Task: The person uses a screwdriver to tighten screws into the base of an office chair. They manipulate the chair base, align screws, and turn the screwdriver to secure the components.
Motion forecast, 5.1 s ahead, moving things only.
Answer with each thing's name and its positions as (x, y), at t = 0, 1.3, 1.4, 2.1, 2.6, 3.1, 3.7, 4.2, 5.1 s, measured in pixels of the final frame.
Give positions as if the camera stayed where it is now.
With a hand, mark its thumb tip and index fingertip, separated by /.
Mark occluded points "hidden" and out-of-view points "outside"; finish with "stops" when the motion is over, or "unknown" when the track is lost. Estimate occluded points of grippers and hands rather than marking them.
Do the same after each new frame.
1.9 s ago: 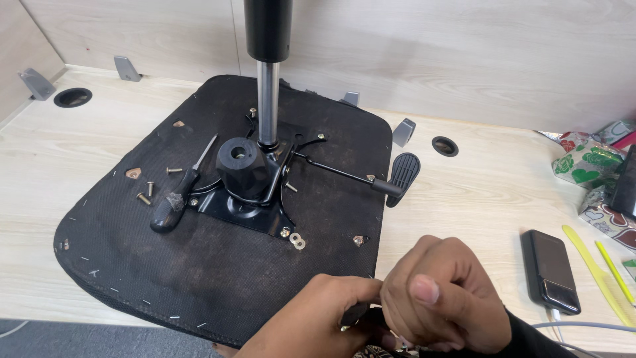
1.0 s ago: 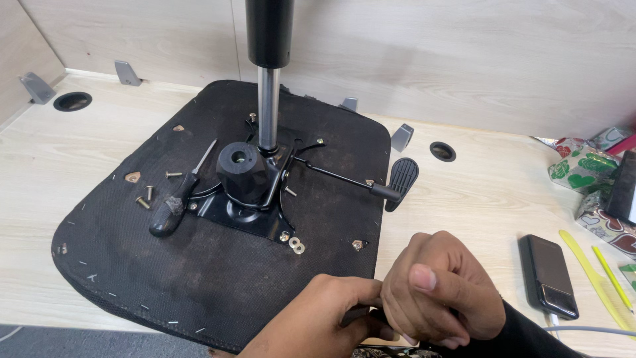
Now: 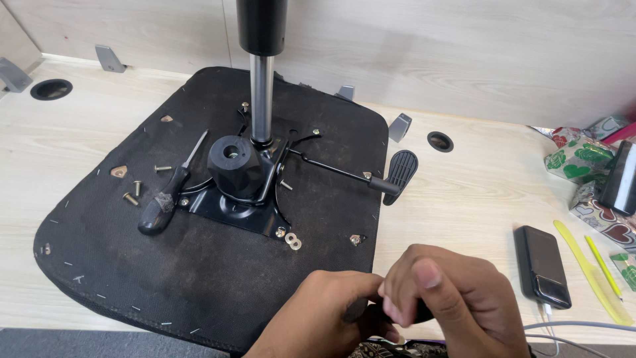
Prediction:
screwdriver with glossy black handle: (390, 313) (389, 323) (390, 326) (383, 331) (394, 320) (381, 322) (384, 325) (390, 323) (405, 282)
left hand: (386, 321)/(389, 305) (379, 330)/(396, 303) (377, 335)/(395, 309) (378, 337)/(398, 318) (383, 330)/(400, 302) (378, 329)/(399, 314) (380, 333)/(396, 311) (380, 334)/(400, 319) (386, 314)/(391, 293)
right hand: (429, 256)/(416, 321) (453, 257)/(457, 334) (457, 266)/(469, 342) (452, 317)/(481, 354) (479, 258)/(473, 336) (444, 277)/(473, 342) (458, 270)/(467, 335) (486, 302)/(486, 346) (447, 221)/(403, 282)

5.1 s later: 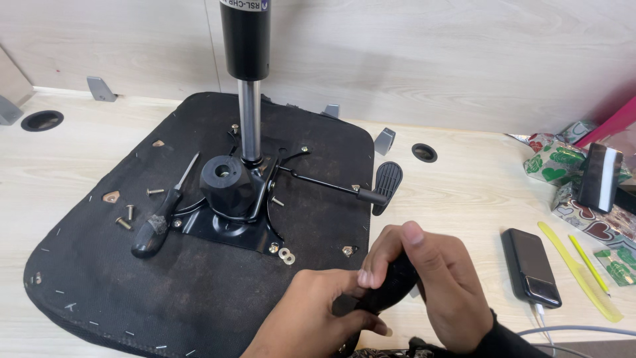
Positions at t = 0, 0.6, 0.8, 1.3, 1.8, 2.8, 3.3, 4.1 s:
screwdriver with glossy black handle: (388, 286) (378, 307) (374, 303) (369, 272) (374, 278) (374, 268) (373, 272) (383, 282)
left hand: (372, 319)/(377, 299) (362, 324)/(369, 318) (357, 320)/(368, 315) (352, 306)/(365, 292) (357, 306)/(373, 291) (361, 310)/(366, 292) (363, 324)/(358, 301) (372, 323)/(374, 292)
right hand: (419, 225)/(384, 286) (404, 248)/(423, 314) (394, 256)/(427, 309) (404, 199)/(362, 262) (378, 205)/(408, 274) (387, 209)/(362, 250) (366, 282)/(359, 234) (371, 295)/(369, 274)

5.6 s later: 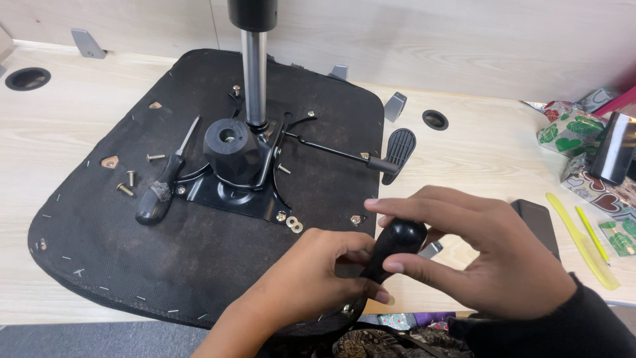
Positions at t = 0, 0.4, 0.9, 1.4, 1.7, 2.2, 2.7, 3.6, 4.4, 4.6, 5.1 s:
screwdriver with glossy black handle: (394, 250) (392, 248) (403, 254) (403, 250) (398, 244) (405, 264) (408, 247) (402, 264) (403, 271) (399, 269) (397, 255)
left hand: (383, 298)/(374, 277) (390, 291)/(378, 267) (375, 288)/(387, 261) (385, 291)/(395, 257) (391, 290)/(392, 252) (386, 297)/(400, 251) (382, 284)/(399, 254) (385, 297)/(396, 264) (386, 297)/(404, 263) (402, 301)/(403, 256) (400, 294)/(392, 261)
right hand: (393, 268)/(374, 206) (399, 264)/(380, 216) (407, 274)/(385, 220) (423, 262)/(390, 217) (408, 254)/(394, 210) (407, 280)/(388, 234) (409, 249)/(395, 203) (412, 271)/(380, 231) (419, 292)/(389, 244) (402, 289)/(383, 244) (413, 263)/(385, 230)

